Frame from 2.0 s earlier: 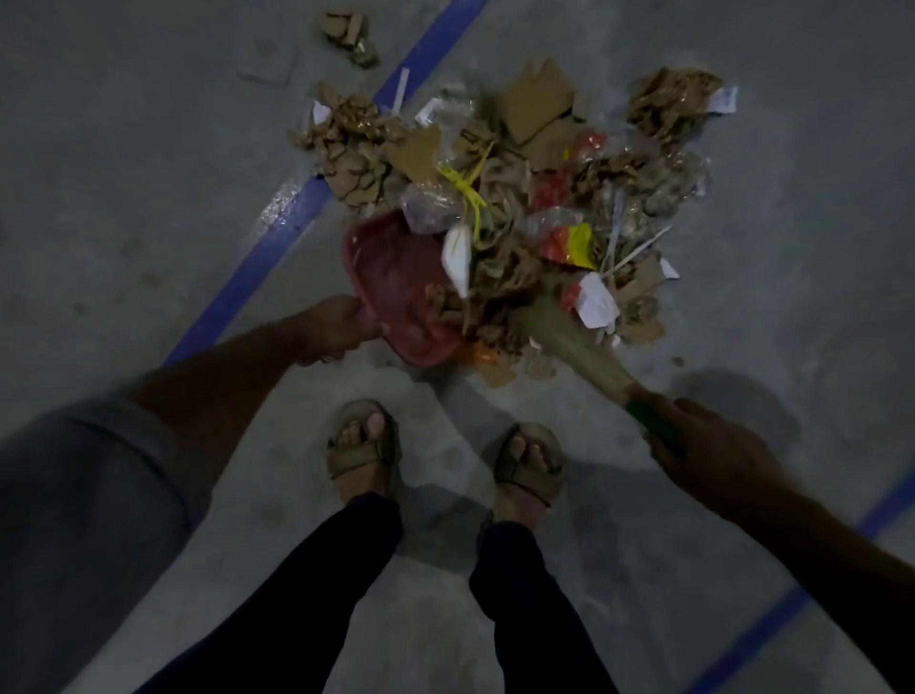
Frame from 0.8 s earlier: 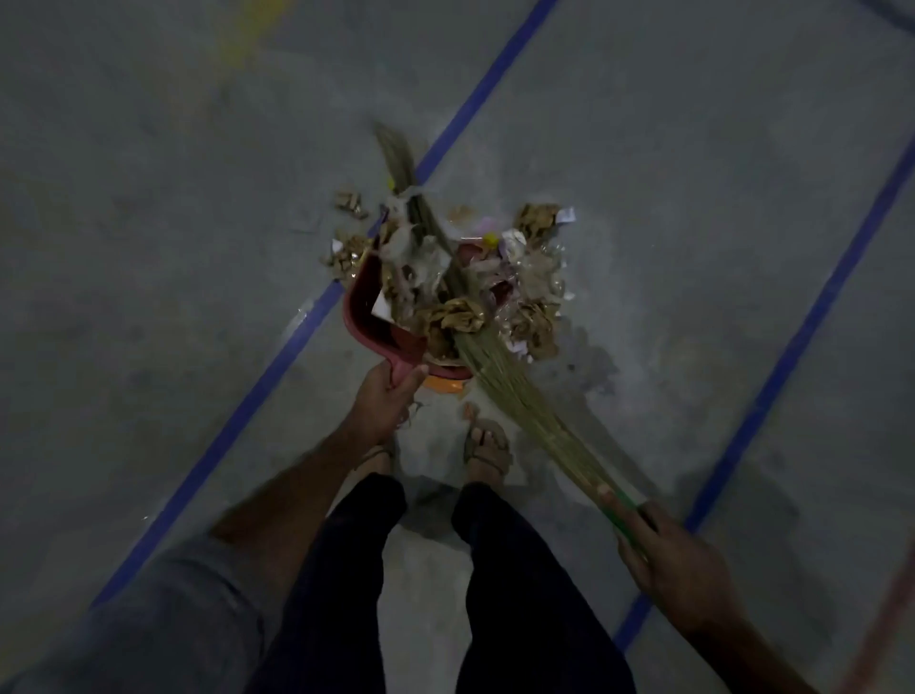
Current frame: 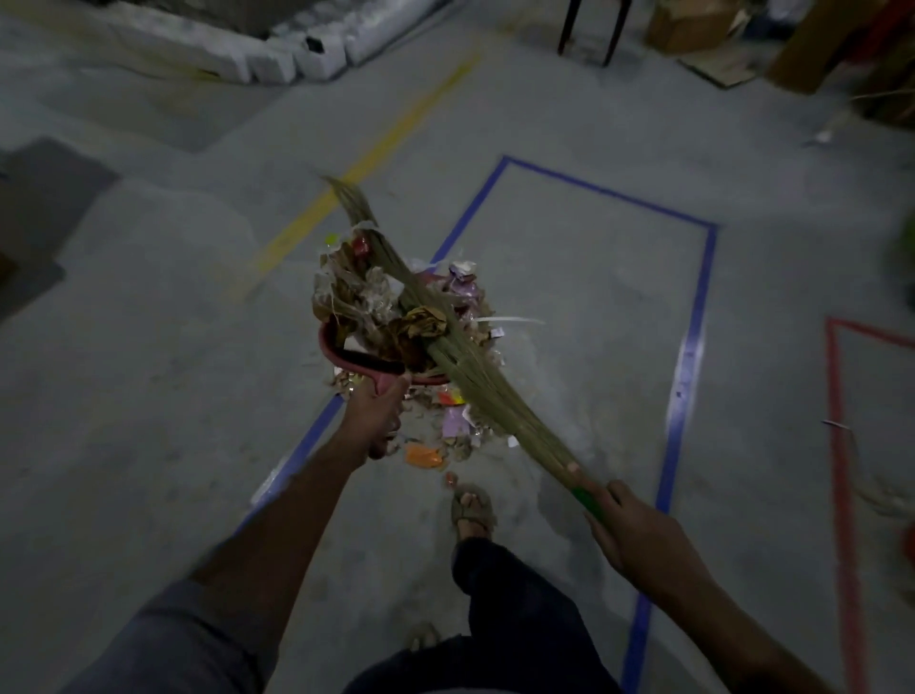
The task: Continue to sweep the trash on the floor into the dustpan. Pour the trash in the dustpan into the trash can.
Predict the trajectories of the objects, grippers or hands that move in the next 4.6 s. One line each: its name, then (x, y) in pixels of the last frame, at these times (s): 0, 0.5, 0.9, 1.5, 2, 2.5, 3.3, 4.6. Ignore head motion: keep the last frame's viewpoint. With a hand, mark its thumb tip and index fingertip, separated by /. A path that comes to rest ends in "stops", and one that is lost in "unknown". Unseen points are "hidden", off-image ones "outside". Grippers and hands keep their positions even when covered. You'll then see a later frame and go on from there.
red plastic dustpan: (379, 341) (475, 418) (793, 486) outside outside outside outside outside
grass broom with green handle: (479, 379) (585, 473) outside outside outside outside outside outside
heap of cardboard and wrapper scraps: (400, 308) (499, 388) (847, 470) outside outside outside outside (450, 391)
left hand: (406, 371)/(395, 397) (503, 462)/(486, 491) (801, 532)/(780, 564) outside outside outside outside outside
right hand: (593, 533)/(581, 455) outside/(729, 610) outside outside outside outside outside outside

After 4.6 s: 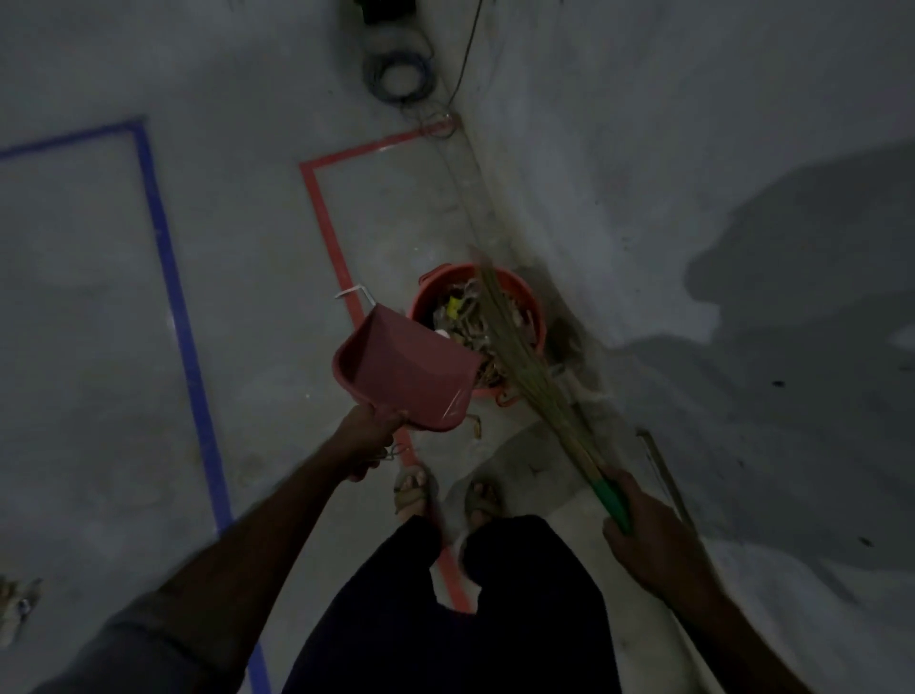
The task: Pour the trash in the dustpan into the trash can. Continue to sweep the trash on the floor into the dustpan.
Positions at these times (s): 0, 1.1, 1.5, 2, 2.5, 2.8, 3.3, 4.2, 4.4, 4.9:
red plastic dustpan: (406, 369) outside outside outside outside outside outside outside outside outside
grass broom with green handle: (540, 389) outside outside outside outside outside outside outside outside outside
heap of cardboard and wrapper scraps: (475, 322) (475, 322) (475, 322) (475, 322) (475, 322) (475, 322) (475, 322) (475, 322) (475, 322) outside
left hand: (406, 409)/(390, 421) outside outside outside outside outside outside outside outside outside
right hand: (608, 522)/(609, 469) outside outside outside outside outside (18, 620)/(11, 622) outside outside outside

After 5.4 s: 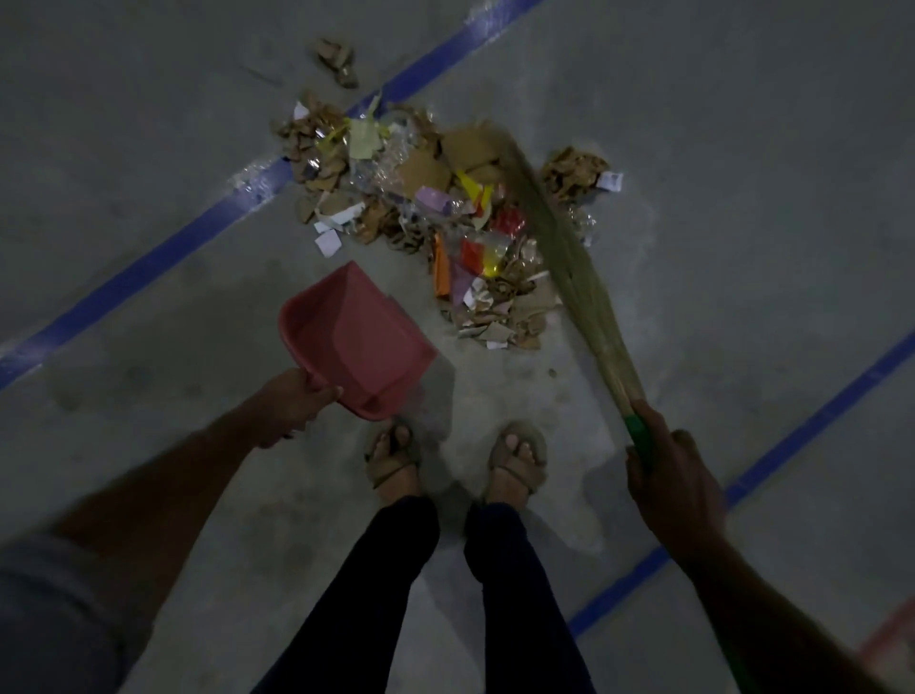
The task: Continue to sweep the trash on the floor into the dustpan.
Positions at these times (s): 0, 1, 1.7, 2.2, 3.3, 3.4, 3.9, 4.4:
red plastic dustpan: (356, 341) (444, 307) hidden hidden hidden hidden hidden outside
grass broom with green handle: (586, 303) (548, 360) hidden hidden hidden hidden hidden outside
heap of cardboard and wrapper scraps: (450, 215) (483, 268) hidden hidden hidden hidden hidden outside
left hand: (340, 388)/(324, 401) (447, 350)/(436, 363) unknown
right hand: (629, 455)/(642, 401) (628, 513)/(626, 455) unknown

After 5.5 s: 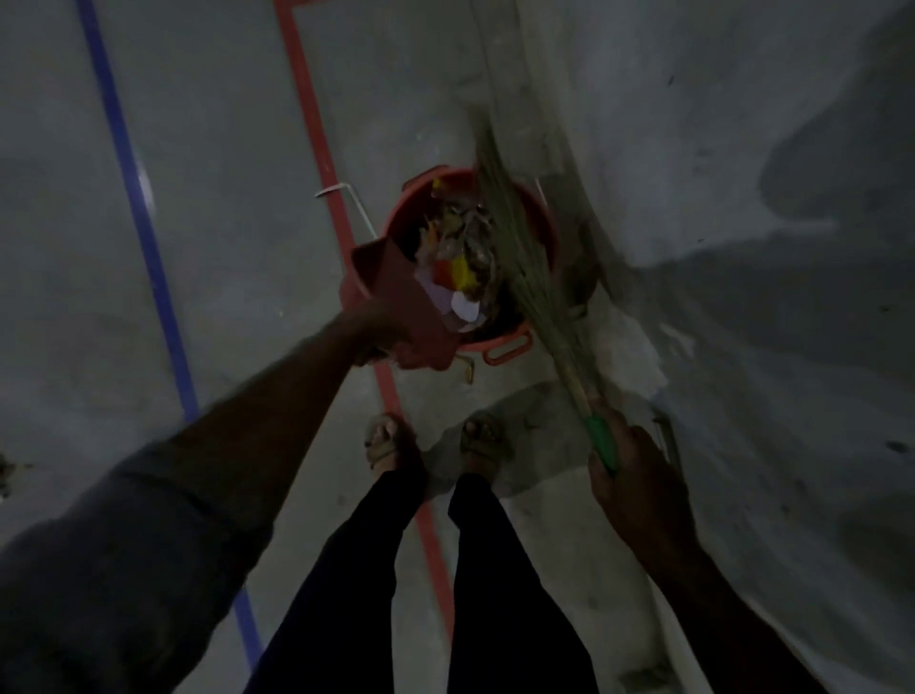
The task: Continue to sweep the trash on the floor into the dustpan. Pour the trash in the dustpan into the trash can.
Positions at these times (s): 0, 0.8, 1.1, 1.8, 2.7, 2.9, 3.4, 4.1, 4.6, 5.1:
red plastic dustpan: (400, 305) (350, 344) (304, 371) outside outside outside outside outside outside outside
grass broom with green handle: (543, 308) (518, 350) (502, 375) outside outside outside outside outside outside outside
heap of cardboard and wrapper scraps: (457, 272) outside outside outside outside outside outside outside outside outside
left hand: (401, 347)/(393, 358) (358, 395)/(345, 410) (311, 444)/(303, 463) outside outside outside outside outside outside outside
right hand: (596, 456)/(599, 402) (583, 508)/(599, 437) (588, 594)/(594, 523) outside outside outside outside outside outside outside

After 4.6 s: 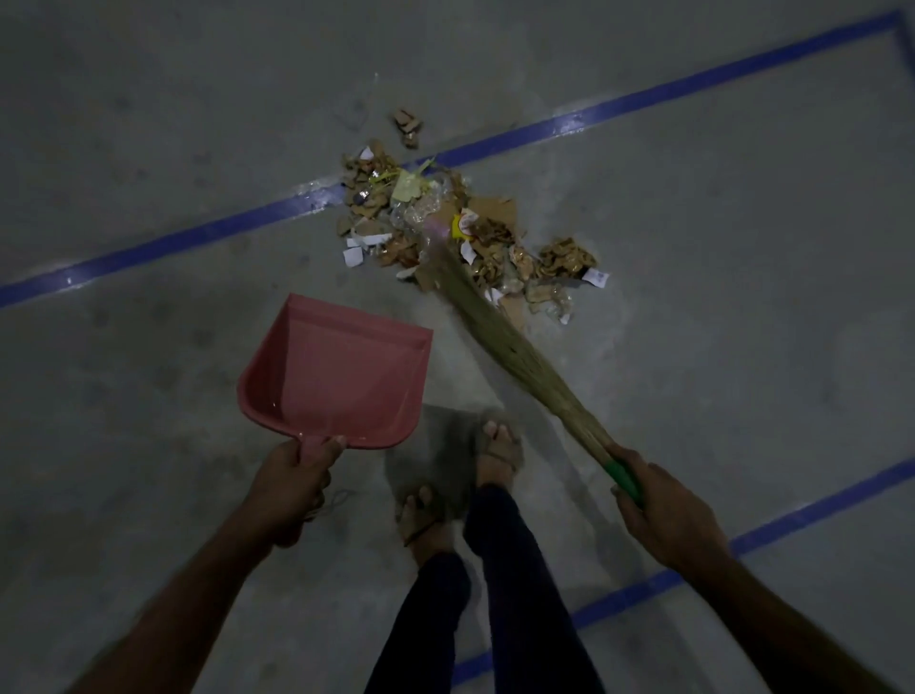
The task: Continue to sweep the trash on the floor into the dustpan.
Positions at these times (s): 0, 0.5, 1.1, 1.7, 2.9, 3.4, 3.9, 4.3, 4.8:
red plastic dustpan: (339, 373) (443, 271) (371, 246) (292, 220) (299, 214) (392, 225) (395, 243) (395, 198) outside
grass broom with green handle: (526, 365) (651, 304) (501, 269) (479, 315) (512, 253) (480, 274) (458, 307) (466, 286) (523, 199)
heap of cardboard and wrapper scraps: (455, 240) (499, 194) (464, 172) (415, 179) (410, 175) (430, 185) (418, 212) (414, 143) outside
left hand: (342, 435)/(325, 457) (432, 320)/(417, 329) (356, 295)/(343, 301) (262, 263)/(238, 261) (279, 240)/(261, 248) (382, 244)/(373, 246) (380, 276)/(374, 280) (379, 255)/(363, 276) (293, 149)/(223, 183)
right hand: (615, 491)/(615, 445) (638, 381)/(660, 357) (537, 384)/(544, 353) (461, 392)/(487, 371) (507, 351)/(524, 317) (504, 361)/(511, 331) (477, 425)/(489, 374) (475, 483)/(496, 403) outside/(613, 639)

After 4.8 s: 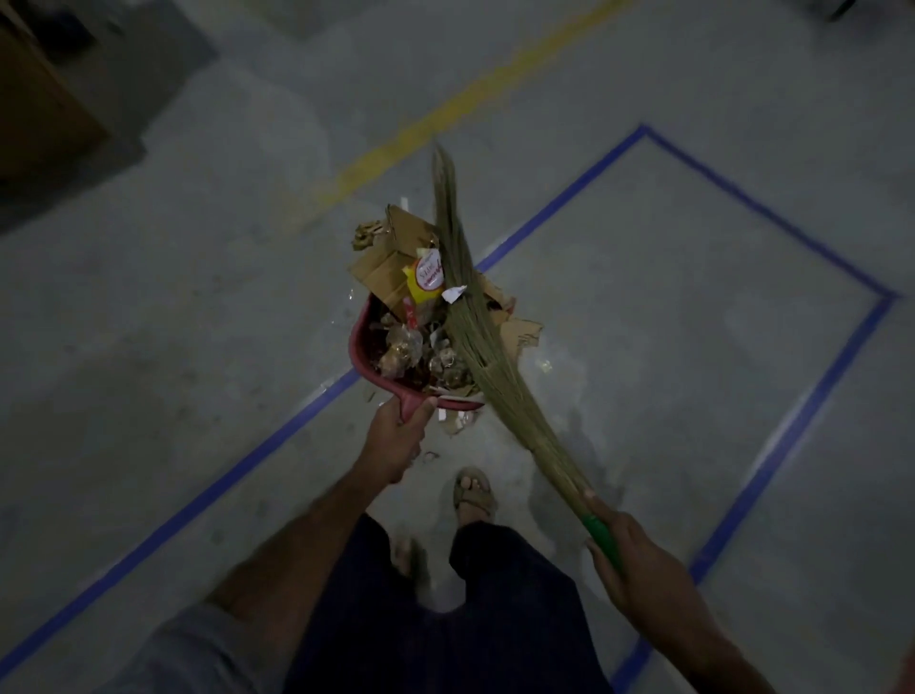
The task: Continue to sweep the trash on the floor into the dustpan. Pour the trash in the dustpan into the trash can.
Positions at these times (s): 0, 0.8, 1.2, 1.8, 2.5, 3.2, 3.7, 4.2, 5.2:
red plastic dustpan: (417, 343) (519, 605) outside outside outside outside outside outside outside
grass broom with green handle: (503, 386) outside outside outside outside outside outside outside outside
heap of cardboard and wrapper scraps: (426, 315) (558, 569) outside outside outside outside outside outside outside
left hand: (431, 399)/(419, 419) (521, 676)/outside outside outside outside outside outside outside outside
right hand: (585, 545)/(587, 500) outside outside unknown

